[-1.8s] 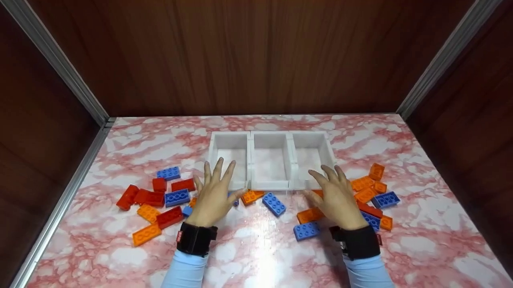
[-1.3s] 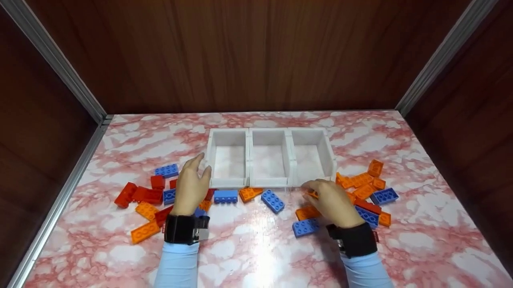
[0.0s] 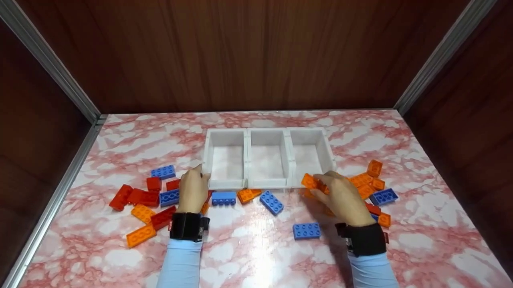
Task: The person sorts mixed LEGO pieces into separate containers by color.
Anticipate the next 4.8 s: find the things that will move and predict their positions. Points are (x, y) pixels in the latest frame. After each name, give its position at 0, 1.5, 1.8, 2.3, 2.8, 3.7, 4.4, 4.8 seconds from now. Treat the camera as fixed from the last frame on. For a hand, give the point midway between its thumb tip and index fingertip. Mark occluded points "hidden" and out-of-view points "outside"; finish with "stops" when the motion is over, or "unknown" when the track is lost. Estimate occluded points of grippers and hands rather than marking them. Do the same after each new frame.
orange LEGO brick: (313, 182) (308, 169) stops
orange LEGO brick: (309, 194) (309, 194) (309, 194) (313, 194) (306, 198) (317, 162) (300, 144) (298, 151)
right hand: (315, 181) (324, 170) (328, 186) (320, 197) (311, 200) (321, 162) (310, 144) (308, 149)

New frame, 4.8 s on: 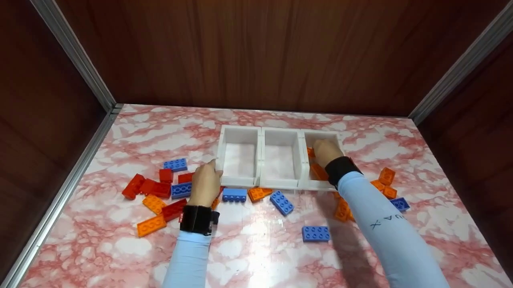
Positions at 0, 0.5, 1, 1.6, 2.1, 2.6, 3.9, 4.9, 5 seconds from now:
orange LEGO brick: hidden hidden (353, 187) (353, 187) (354, 187) (362, 179) (317, 171) (313, 176) (313, 176)
right hand: (320, 152) (330, 134) (359, 169) (359, 175) (353, 181) (365, 174) (322, 171) (343, 170) (350, 171)

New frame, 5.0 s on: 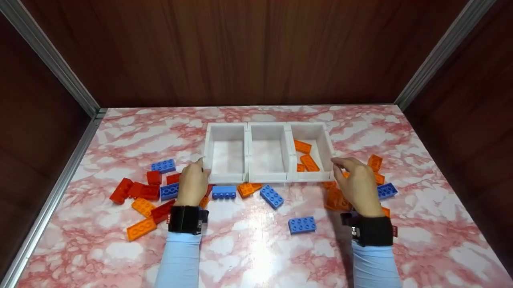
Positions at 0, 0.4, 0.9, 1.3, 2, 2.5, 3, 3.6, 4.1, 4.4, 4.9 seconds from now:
small orange LEGO brick: (329, 185) (329, 185) (330, 185) (339, 180) (352, 160) (319, 157) (300, 150) stops
right hand: (335, 160) (342, 173) (331, 183) (339, 185) (356, 158) (324, 155) (304, 152) (316, 146) (344, 180) (338, 194) (341, 192)

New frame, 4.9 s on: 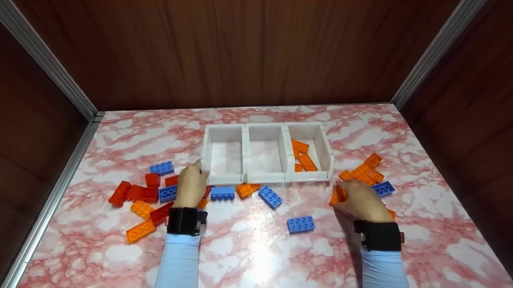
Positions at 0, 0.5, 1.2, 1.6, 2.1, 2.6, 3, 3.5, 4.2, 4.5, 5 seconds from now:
orange LEGO brick: (337, 196) (349, 183) (317, 160) (302, 158) (304, 163) stops
orange LEGO brick: (349, 202) (349, 202) (349, 202) (349, 202) (349, 202) (349, 202) (351, 196) (349, 195) (349, 175) (335, 167) (308, 141)
right hand: (339, 191) (350, 178) (318, 158) (304, 158) (314, 152) (346, 172) (347, 192) (346, 192) (345, 170) (335, 158) (306, 139)

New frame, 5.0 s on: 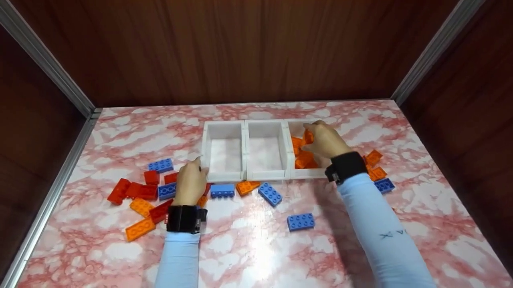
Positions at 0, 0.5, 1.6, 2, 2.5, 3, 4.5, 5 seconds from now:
orange LEGO brick: (309, 138) (296, 144) stops
small orange LEGO brick: (244, 188) (244, 188) (244, 188) (244, 188) (248, 188) (252, 190) (314, 156) (311, 158)
left hand: (208, 159) (209, 159) (209, 159) (231, 165) (251, 186) (251, 184) (315, 153) (306, 157)
right hand: (306, 136) (295, 141) (310, 168) (317, 166) (319, 165) (332, 159) stops

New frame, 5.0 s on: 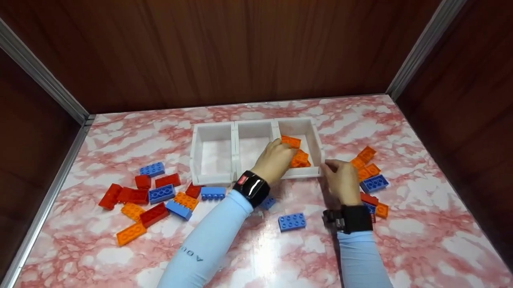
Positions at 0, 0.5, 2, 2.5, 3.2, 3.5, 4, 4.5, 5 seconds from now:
blue LEGO brick: (268, 203) (268, 201) (258, 165) (265, 158) (264, 163) stops
left hand: (296, 156) (277, 193) (260, 168) (266, 145) (270, 152) (276, 161) (293, 203) (296, 218) (292, 223)

